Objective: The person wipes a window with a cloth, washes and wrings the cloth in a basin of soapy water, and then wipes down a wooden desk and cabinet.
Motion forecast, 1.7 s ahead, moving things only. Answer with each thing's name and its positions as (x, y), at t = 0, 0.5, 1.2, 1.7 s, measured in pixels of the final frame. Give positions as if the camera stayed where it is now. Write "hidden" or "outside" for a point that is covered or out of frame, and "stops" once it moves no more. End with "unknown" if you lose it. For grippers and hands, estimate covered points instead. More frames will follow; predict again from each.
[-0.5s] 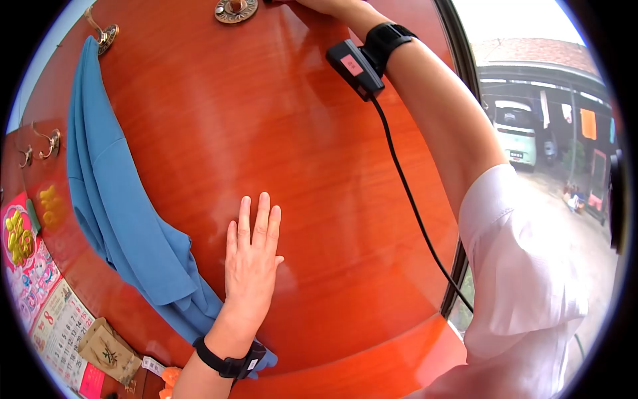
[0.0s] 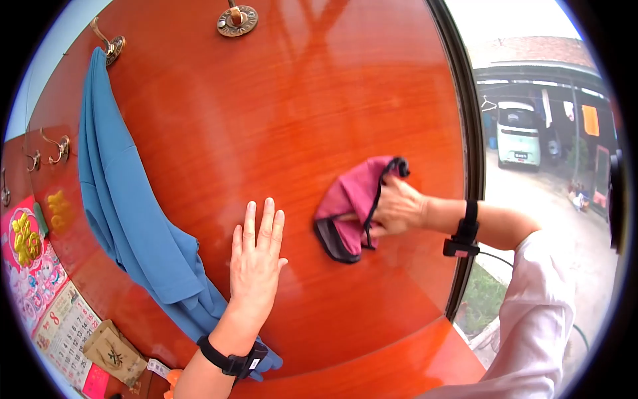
pink cloth with black trim: (357, 204) (381, 204) (414, 202) (448, 209)

